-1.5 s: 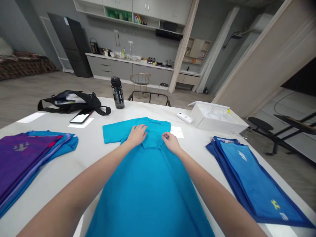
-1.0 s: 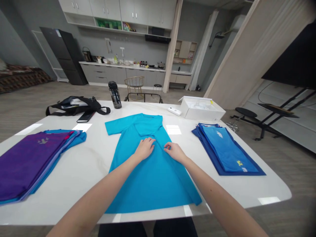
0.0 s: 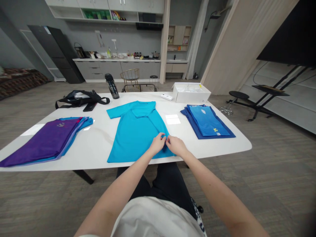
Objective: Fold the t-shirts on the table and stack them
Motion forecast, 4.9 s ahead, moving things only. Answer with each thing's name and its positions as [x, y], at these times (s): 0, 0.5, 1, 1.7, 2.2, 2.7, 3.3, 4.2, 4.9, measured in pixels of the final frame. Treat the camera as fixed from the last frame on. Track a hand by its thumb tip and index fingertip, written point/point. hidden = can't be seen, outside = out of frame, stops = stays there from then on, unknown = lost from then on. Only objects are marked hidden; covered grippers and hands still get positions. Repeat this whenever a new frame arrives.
left hand: [166, 137]/[167, 135] [166, 139]/[162, 134] [156, 143]/[152, 136] [147, 149]/[149, 145] [149, 152]/[151, 151] [139, 112]/[141, 110] [139, 107]/[138, 108] [137, 101]/[133, 100] [135, 104]/[135, 98]
right hand: [167, 141]/[168, 142] [171, 152]/[170, 143] [168, 153]/[166, 147] [162, 152]/[162, 153] [161, 151]/[161, 152] [154, 114]/[153, 114] [152, 104]/[152, 103] [153, 101]/[154, 102] [154, 101]/[155, 101]

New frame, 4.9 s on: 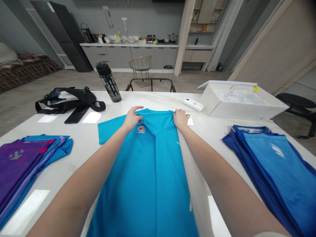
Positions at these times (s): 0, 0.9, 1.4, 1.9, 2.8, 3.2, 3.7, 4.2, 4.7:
turquoise t-shirt with white print: [147, 168] [146, 166] [145, 169] [144, 164] [157, 163] [156, 164] [157, 163] [156, 175] [158, 189]
left hand: [142, 118]/[143, 108] [135, 117]/[133, 111] [105, 123]/[102, 123] [102, 124]/[101, 124] [164, 104]/[164, 102] [151, 117]/[156, 112] [147, 113]/[148, 111] [156, 133]/[158, 130] [148, 170]/[152, 162]
right hand: [174, 112]/[175, 112] [158, 122]/[160, 116] [139, 124]/[138, 122] [134, 114]/[132, 108] unknown

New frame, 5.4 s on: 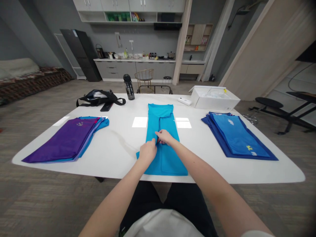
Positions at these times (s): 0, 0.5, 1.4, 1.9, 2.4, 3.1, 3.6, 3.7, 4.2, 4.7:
left hand: [154, 144]/[154, 141] [160, 159]/[162, 158] [148, 174]/[156, 170] [154, 165]/[157, 163] [159, 159]/[164, 154] [168, 132]/[166, 125] [168, 131]/[168, 124] [169, 132]/[170, 126] [164, 126]/[163, 121] [160, 126]/[159, 121]
right hand: [155, 133]/[157, 136] [160, 147]/[163, 148] [164, 163]/[164, 162] [165, 168]/[165, 169] [164, 167]/[162, 168] [163, 158]/[162, 147] [170, 131]/[168, 127] [169, 126]/[169, 123] [168, 123]/[170, 118] [161, 125]/[162, 120]

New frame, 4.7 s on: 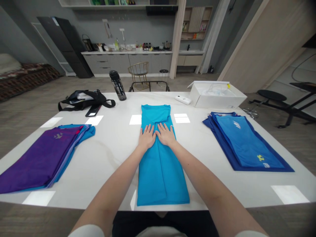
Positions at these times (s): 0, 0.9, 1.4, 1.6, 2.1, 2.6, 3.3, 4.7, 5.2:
turquoise t-shirt with white print: [159, 153] [159, 151] [160, 154] [159, 154] [160, 152] [160, 152] [159, 148] [158, 139] [159, 139]
left hand: [156, 133]/[154, 127] [163, 188]/[160, 169] [146, 194]/[156, 195] [139, 187]/[152, 189] [142, 199]/[148, 200] [145, 196]/[153, 196] [153, 177]/[151, 173] [163, 159]/[158, 156] [161, 153]/[159, 153]
right hand: [156, 132]/[158, 125] [163, 184]/[160, 168] [175, 196]/[170, 195] [181, 187]/[177, 190] [190, 197]/[187, 198] [188, 194]/[179, 192] [177, 178]/[177, 175] [162, 154]/[161, 153] [174, 151]/[176, 151]

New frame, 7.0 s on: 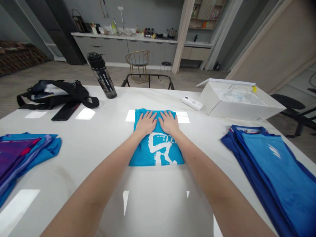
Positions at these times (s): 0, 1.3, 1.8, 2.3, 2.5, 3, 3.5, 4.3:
turquoise t-shirt with white print: [157, 140] [156, 141] [155, 145] [156, 147] stops
left hand: [157, 120]/[157, 113] [159, 143]/[158, 133] [150, 160]/[145, 145] [135, 169]/[130, 158] [134, 170]/[131, 162] [132, 174]/[133, 170] [133, 174]/[130, 166] [132, 175]/[134, 168]
right hand: [158, 118]/[159, 112] [162, 142]/[159, 133] [171, 154]/[175, 143] [180, 166]/[183, 159] [180, 167]/[182, 169] [182, 170]/[182, 170] [181, 168]/[183, 172] [181, 169]/[183, 173]

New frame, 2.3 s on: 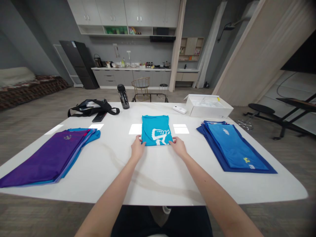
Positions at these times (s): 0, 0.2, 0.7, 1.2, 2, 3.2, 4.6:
left hand: [145, 142]/[142, 137] [144, 142]/[142, 139] [143, 143]/[143, 143] [144, 141]/[142, 140] [144, 143]/[144, 142] [147, 123]/[143, 122] [144, 117]/[146, 114]
right hand: [170, 141]/[172, 139] [170, 141]/[172, 143] [170, 142]/[172, 143] [170, 141]/[172, 145] [171, 141]/[172, 145] [164, 123]/[167, 123] [165, 117]/[164, 115]

